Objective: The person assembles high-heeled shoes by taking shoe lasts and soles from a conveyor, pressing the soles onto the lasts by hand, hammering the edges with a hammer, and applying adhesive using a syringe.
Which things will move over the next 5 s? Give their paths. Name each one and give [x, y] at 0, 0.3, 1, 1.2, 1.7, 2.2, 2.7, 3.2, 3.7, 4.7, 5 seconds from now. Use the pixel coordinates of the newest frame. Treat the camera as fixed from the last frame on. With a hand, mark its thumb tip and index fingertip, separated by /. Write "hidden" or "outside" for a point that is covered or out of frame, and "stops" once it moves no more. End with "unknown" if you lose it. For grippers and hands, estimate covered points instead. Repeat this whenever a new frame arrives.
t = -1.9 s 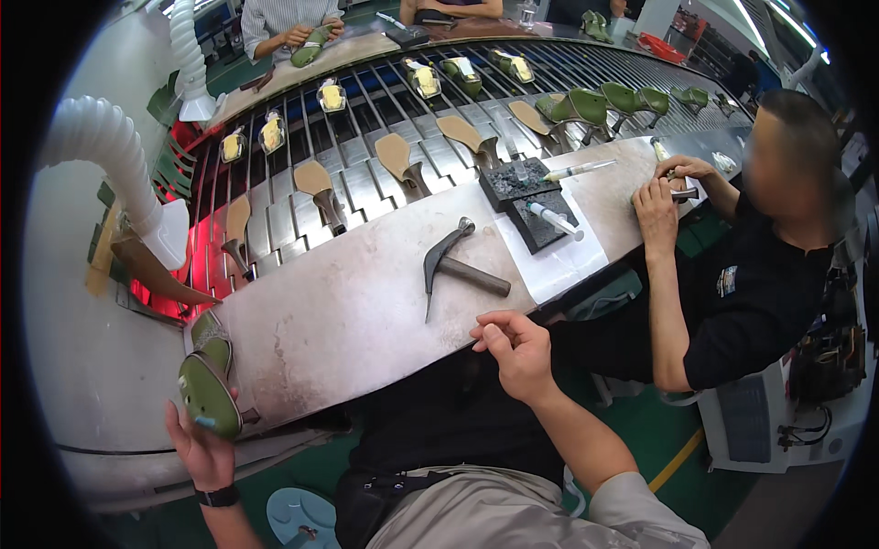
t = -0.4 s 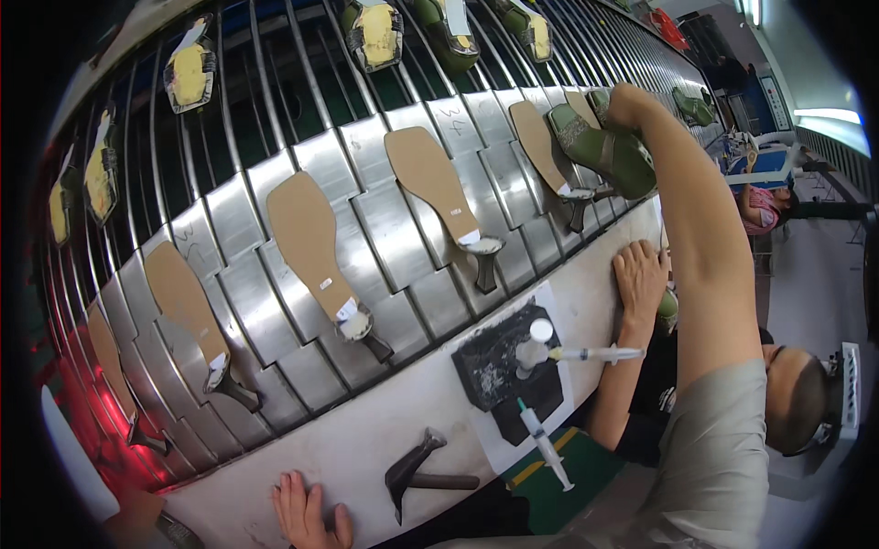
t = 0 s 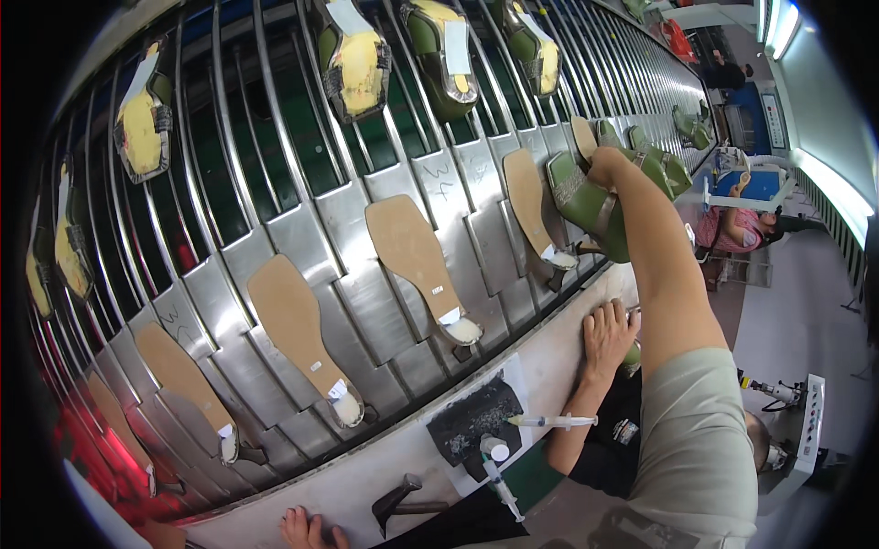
tan sole with metallic high heel: [585, 139] [615, 66] outside outside [322, 517] [324, 494] [323, 522] [320, 508] [384, 516] outside outside
green last with rhinestone-strap upper: [533, 49] [533, 49] [529, 29] outside outside outside [254, 546] outside outside outside outside
left hand: [336, 523]/[317, 513] [339, 524]/[320, 513] [328, 518]/[309, 507] [325, 519]/[309, 514] outside outside outside outside outside outside outside
right hand: [598, 166]/[604, 161] [594, 73]/[603, 76] [522, 42]/[590, 16] [450, 101]/[578, 43] outside [342, 540]/[343, 517] outside [324, 548]/[328, 542] [417, 545]/[401, 532] outside outside

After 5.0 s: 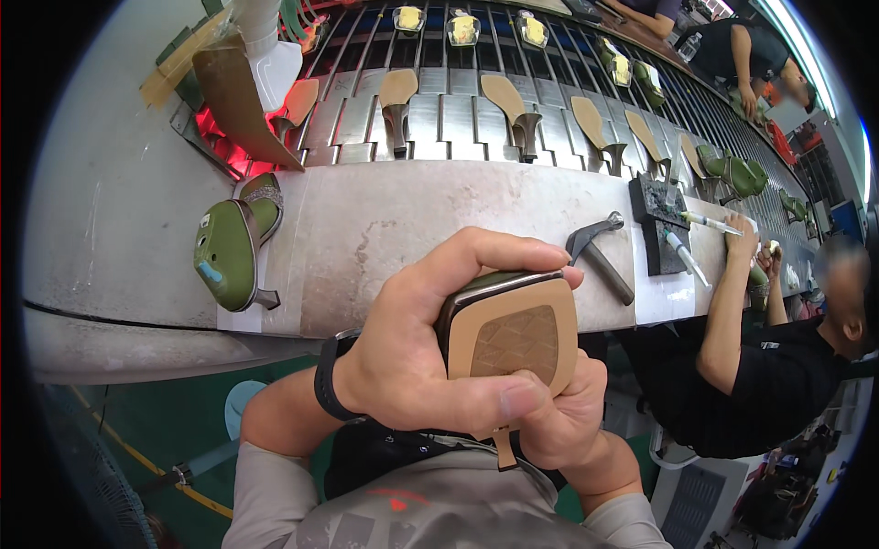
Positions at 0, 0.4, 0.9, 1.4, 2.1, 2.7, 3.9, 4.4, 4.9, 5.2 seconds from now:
tan sole with metallic high heel: [510, 360] [519, 379] [550, 349] [581, 295] [553, 315] [437, 378] [525, 257] [530, 256] [525, 250] [535, 276]
green last with rhinestone-strap upper: [460, 310] [470, 313] [498, 362] [518, 276] [496, 306] [461, 316] [474, 255] [476, 262] [475, 264] [486, 275]
left hand: [526, 411]/[543, 248] [535, 366]/[553, 246] [555, 292]/[578, 222] [549, 171]/[587, 162] [519, 260]/[545, 188] [418, 304]/[397, 288] [521, 105]/[551, 98] [527, 109]/[563, 110] [527, 109]/[563, 108] [585, 109]/[610, 153]
right hand: [510, 372]/[483, 378] [524, 371]/[492, 380] [561, 344]/[517, 333] [609, 245]/[550, 260] [587, 318]/[541, 316] [452, 396]/[468, 399] [536, 242]/[502, 263] [555, 254]/[512, 274] [529, 245]/[499, 258] [580, 189]/[594, 163]

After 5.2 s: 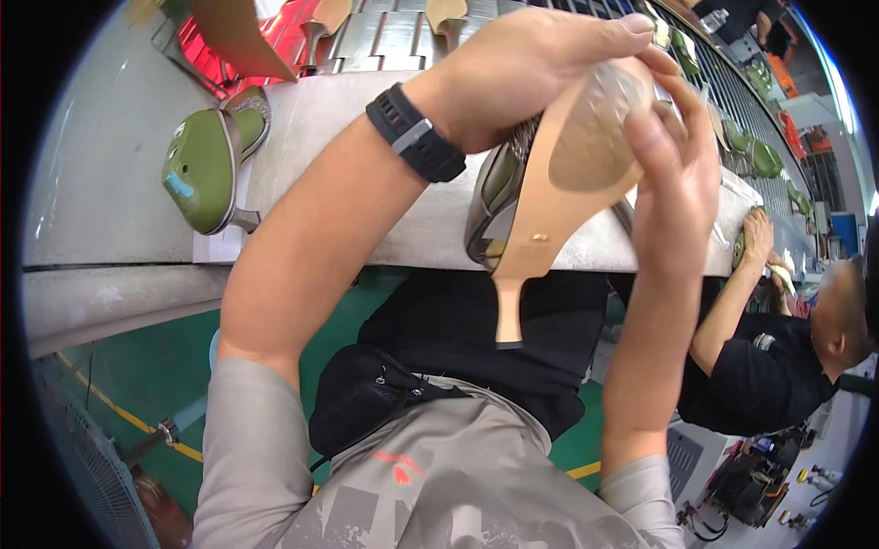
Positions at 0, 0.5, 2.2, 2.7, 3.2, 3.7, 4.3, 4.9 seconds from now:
tan sole with metallic high heel: [560, 192] [508, 189] [510, 197] [494, 214] [537, 218] [540, 206] [528, 210] [541, 216]
green last with rhinestone-strap upper: [503, 185] [478, 217] [483, 193] [470, 208] [499, 211] [498, 215] [489, 217] [497, 229]
left hand: [635, 19]/[651, 74] [457, 70]/[479, 77] [492, 59]/[530, 142] [517, 113]/[525, 129] [552, 104]/[545, 114] [563, 105]/[538, 130] [544, 122]/[547, 124] [555, 192]/[562, 119]
right hand: [624, 98]/[633, 81] [541, 288]/[544, 248] [529, 198]/[533, 156] [523, 173]/[523, 147] [540, 140]/[572, 155] [544, 143]/[565, 153] [530, 180]/[527, 187] [554, 182]/[543, 167]

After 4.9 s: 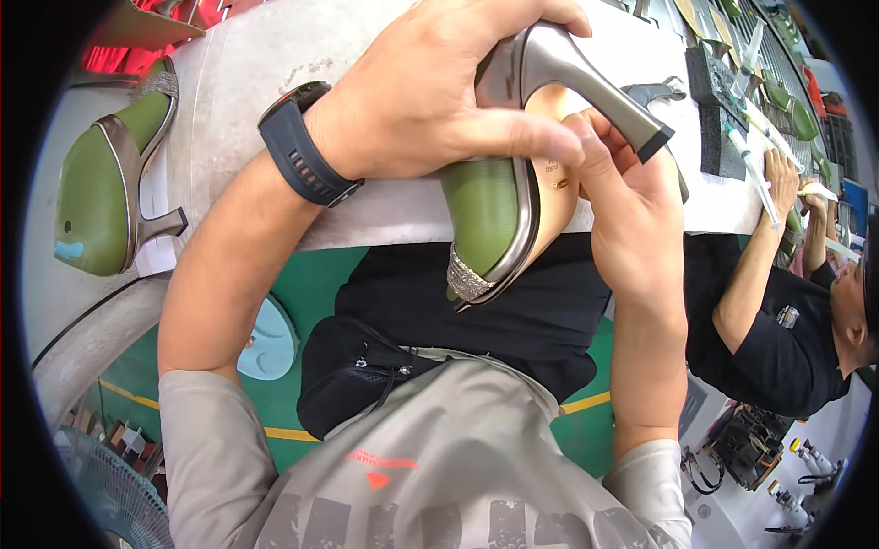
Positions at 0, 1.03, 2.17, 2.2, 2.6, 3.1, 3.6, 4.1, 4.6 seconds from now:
tan sole with metallic high heel: [552, 172] [558, 149] [396, 163] [395, 162] [385, 196] [399, 162] [427, 163] [460, 128] [486, 105]
green last with rhinestone-strap upper: [483, 192] [488, 188] [353, 120] [352, 119] [366, 112] [388, 99] [402, 96] [427, 83] [444, 77]
cobbler's hammer: [648, 104] [648, 104] [648, 104] [648, 104] [648, 104] [648, 104] [648, 104] [648, 104] [630, 109]
left hand: [576, 138]/[587, 23] [572, 82]/[576, 26] [361, 232]/[318, 126] [360, 232]/[318, 126] [373, 220]/[325, 130] [364, 218]/[359, 102] [439, 238]/[400, 120] [428, 134]/[387, 112] [458, 109]/[460, 3]
right hand: [574, 121]/[554, 93] [535, 172]/[542, 114] [386, 178]/[369, 69] [383, 181]/[366, 70] [395, 144]/[388, 68] [413, 141]/[398, 59] [471, 134]/[442, 43] [476, 116]/[469, 27] [652, 135]/[649, 80]

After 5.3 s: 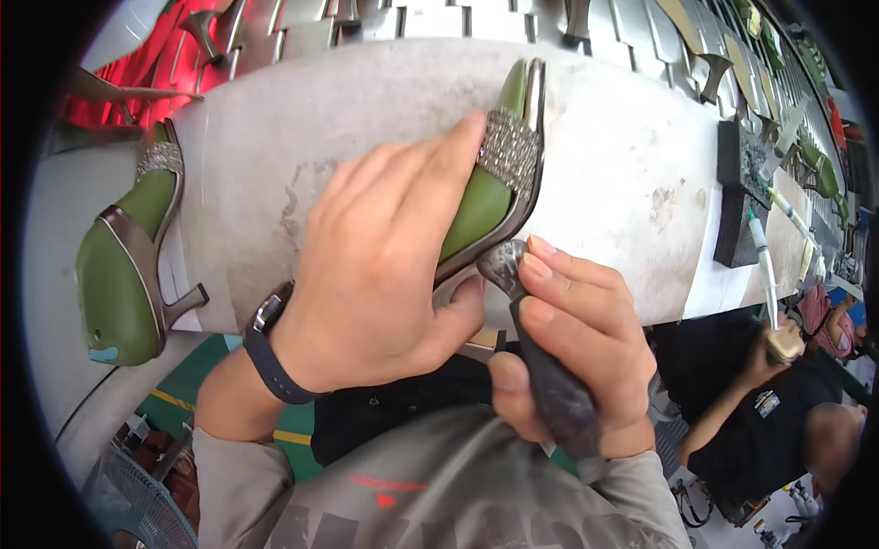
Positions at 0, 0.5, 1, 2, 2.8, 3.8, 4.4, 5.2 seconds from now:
tan sole with metallic high heel: [474, 268] [493, 254] [457, 278] [512, 269] [542, 250] [552, 177] [550, 241] [553, 236]
green last with rhinestone-strap upper: [467, 213] [469, 203] [471, 202] [491, 211] [518, 224] [520, 204] [525, 225] [512, 219]
cobbler's hammer: [552, 364] [612, 361] [504, 383] [660, 290] [678, 274] [694, 262] [699, 226] [710, 275]
left hand: [456, 256]/[487, 103] [451, 253]/[467, 125] [446, 221]/[461, 138] [536, 200]/[533, 112] [525, 261]/[566, 84] [497, 253]/[569, 113] [507, 252]/[547, 89] [528, 244]/[543, 93]
right hand: [497, 354]/[535, 297] [549, 327]/[589, 286] [467, 339]/[490, 313] [649, 257]/[617, 217] [627, 271]/[622, 221] [639, 278]/[648, 200] [649, 235]/[632, 184] [675, 246]/[671, 185]

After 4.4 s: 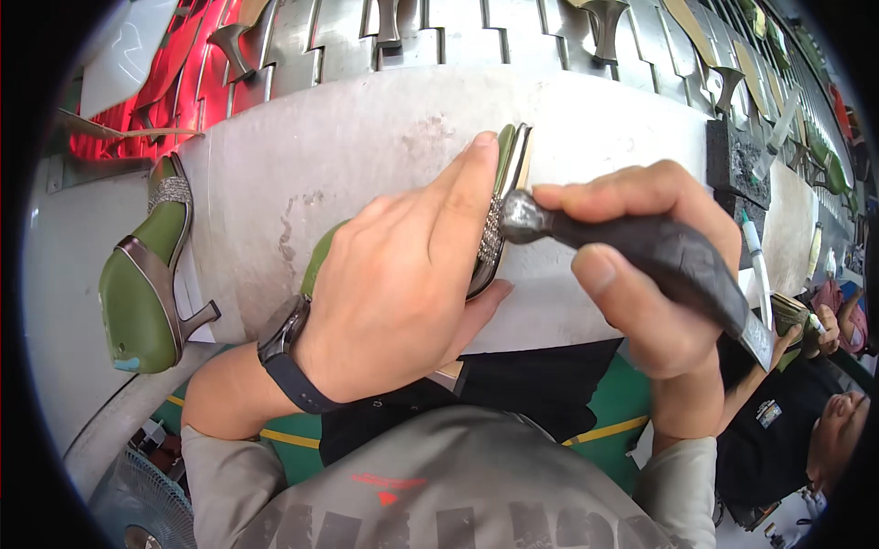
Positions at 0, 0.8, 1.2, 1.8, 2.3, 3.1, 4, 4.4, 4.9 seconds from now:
tan sole with metallic high heel: [505, 268] [509, 262] [493, 289] [473, 232] [556, 413] [370, 426] [391, 267] [388, 263] [395, 262]
green last with rhinestone-strap upper: [481, 254] [470, 249] [481, 258] [437, 206] [480, 399] [316, 438] [339, 288] stops
cobbler's hammer: [639, 250] [656, 292] [646, 254] [636, 144] outside outside [443, 506] [465, 481] [496, 424]
left hand: [475, 277]/[488, 127] [489, 270]/[489, 129] [480, 285]/[491, 142] [455, 236]/[436, 85] [551, 409]/[655, 330] [481, 491]/[446, 543] [451, 359]/[389, 350] [415, 361]/[395, 351] [410, 360]/[399, 361]
right hand: [584, 262]/[577, 210] [616, 270]/[618, 207] [579, 261]/[580, 220] [595, 109]/[587, 103] outside outside [410, 473]/[416, 463] [428, 462]/[433, 437] [456, 427]/[461, 387]

